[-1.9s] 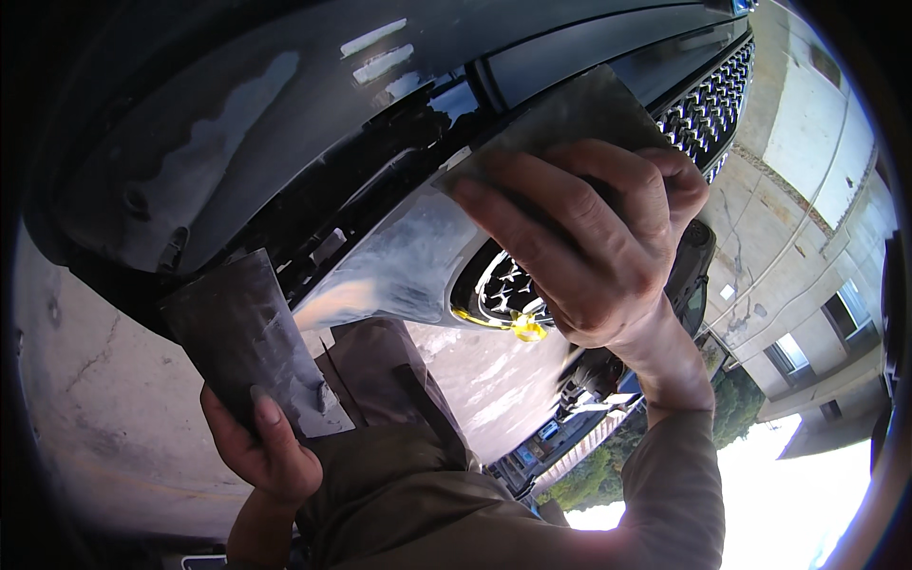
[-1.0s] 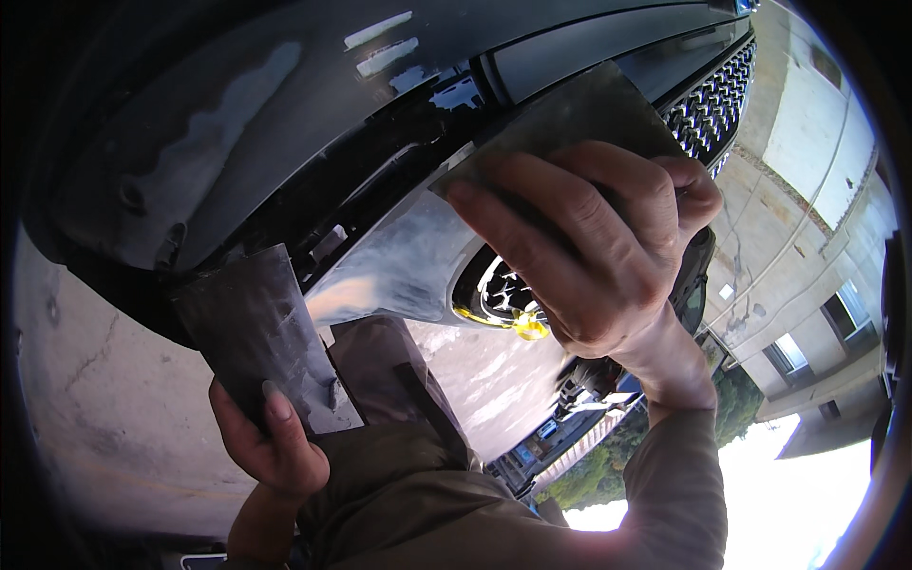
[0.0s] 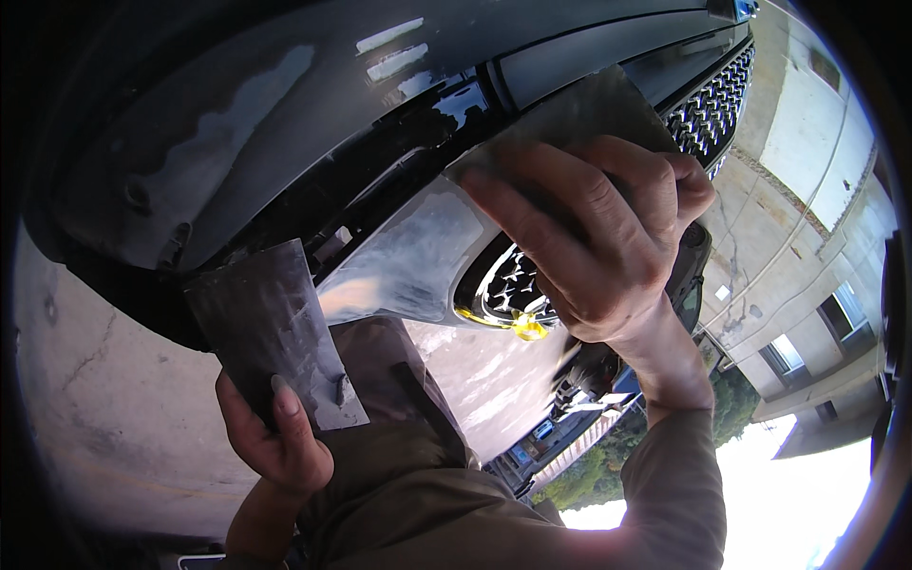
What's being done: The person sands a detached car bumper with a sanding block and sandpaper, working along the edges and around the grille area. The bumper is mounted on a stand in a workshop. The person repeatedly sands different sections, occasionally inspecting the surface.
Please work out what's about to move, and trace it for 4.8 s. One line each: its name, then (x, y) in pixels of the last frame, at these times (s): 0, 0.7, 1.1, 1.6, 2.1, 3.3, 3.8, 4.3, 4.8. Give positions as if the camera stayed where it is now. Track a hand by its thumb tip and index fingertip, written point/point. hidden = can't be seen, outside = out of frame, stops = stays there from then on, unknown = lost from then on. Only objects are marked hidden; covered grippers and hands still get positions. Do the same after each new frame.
dull grey metal putty scraper: (577, 141) (578, 140) (562, 145) (556, 146) (574, 139) stops
right hand: (504, 235)/(481, 183) (518, 221)/(491, 176) (500, 245)/(466, 191) (490, 247)/(460, 196) (506, 228)/(474, 181) (498, 228)/(463, 182) (500, 235)/(468, 186) (500, 226)/(469, 185) (505, 223)/(465, 182)

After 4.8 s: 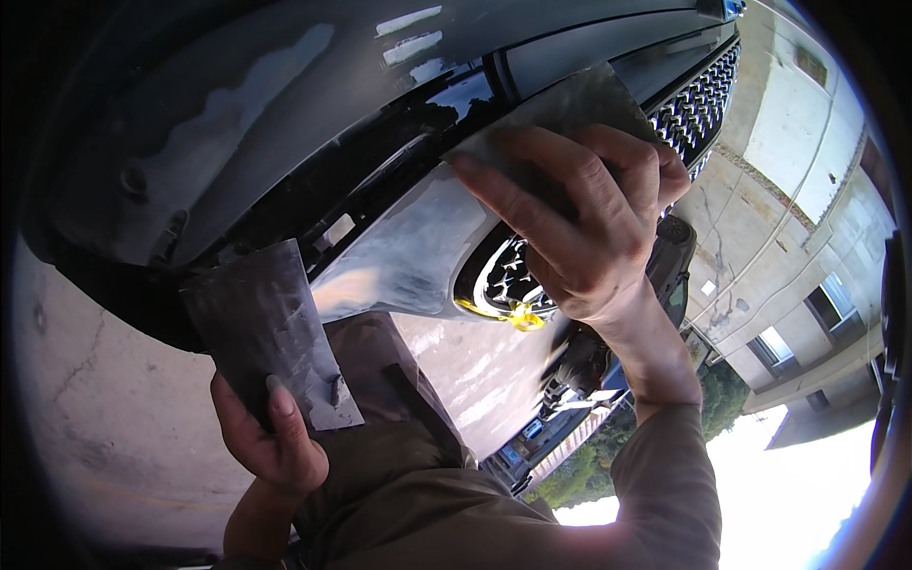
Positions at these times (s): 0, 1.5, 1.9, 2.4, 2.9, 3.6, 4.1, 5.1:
streaked rectangular steel putty plate: (274, 335) (273, 344) (311, 373) (266, 373) (276, 363) (311, 356) (225, 402) (242, 409)
dull grey metal putty scraper: (566, 130) (586, 172) (490, 400) (541, 214) (588, 182) (596, 353) (555, 193) (491, 205)
left hand: (270, 396)/(236, 337) (271, 404)/(239, 339) (272, 414)/(281, 342) (244, 423)/(229, 355) (249, 414)/(252, 374) (267, 389)/(276, 322) (204, 445)/(197, 376) (217, 443)/(216, 374)
right hand: (504, 213)/(466, 172) (513, 253)/(482, 220) (479, 446)/(450, 443) (484, 261)/(472, 220) (548, 196)/(529, 159) (593, 398)/(589, 384) (576, 185)/(579, 154) (514, 183)/(520, 198)

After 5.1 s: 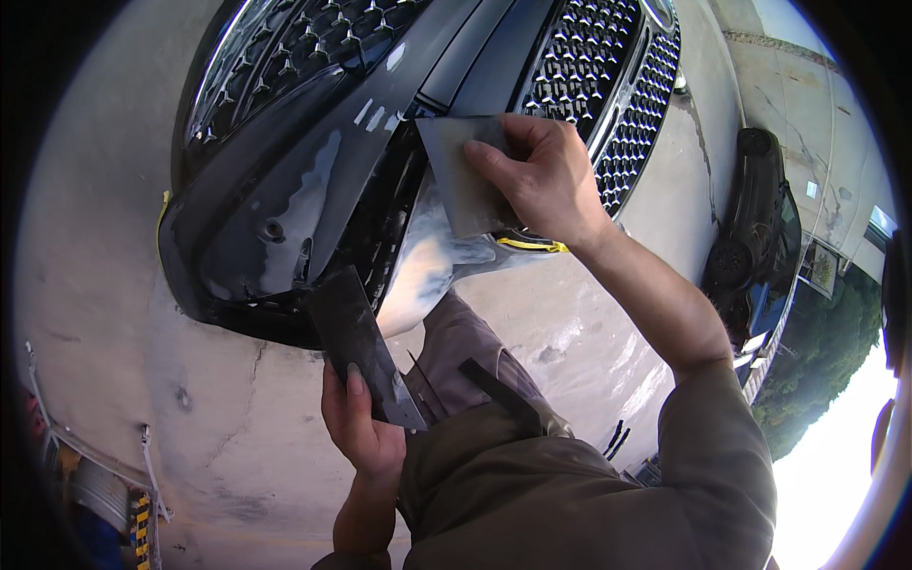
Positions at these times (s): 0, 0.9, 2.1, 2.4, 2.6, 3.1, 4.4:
streaked rectangular steel putty plate: (362, 352) (327, 366) (238, 483) (242, 512) (217, 541) (136, 553) hidden
dull grey metal putty scraper: (472, 171) (395, 365) (269, 311) (269, 496) (278, 539) (159, 550) hidden
left hand: (344, 377)/(343, 334) (307, 394)/(318, 356) (232, 499)/(226, 476) (237, 524)/(234, 507) (217, 553)/(211, 538) (139, 560)/(125, 543) unknown
right hand: (469, 152)/(494, 158) (443, 388)/(389, 372) (279, 319)/(274, 303) (289, 497)/(271, 495) (294, 537)/(273, 540) (150, 551)/(131, 523) unknown

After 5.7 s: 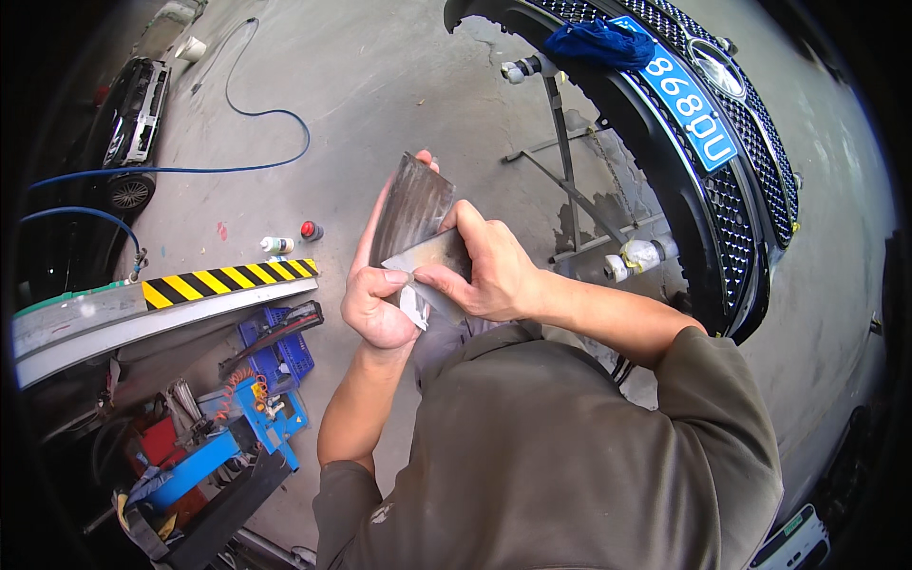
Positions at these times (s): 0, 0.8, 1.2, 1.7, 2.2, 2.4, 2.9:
streaked rectangular steel putty plate: (415, 221) (266, 59) (231, 35) (224, 10) (208, 14) (193, 23) (186, 42)
dull grey metal putty scraper: (432, 268) (285, 77) (248, 54) (244, 4) (220, 11) (202, 19) (201, 20)
left hand: (389, 275)/(412, 164) (241, 63)/(277, 34) (214, 43)/(235, 20) (208, 16)/(218, 12) (195, 23)/(203, 15) (179, 29)/(189, 24) (179, 44)/(194, 30)
right hand: (420, 273)/(448, 228) (277, 83)/(300, 58) (243, 59)/(259, 37) (237, 9)/outside (221, 8)/(229, 0) (202, 15)/(210, 7) (198, 20)/(207, 16)

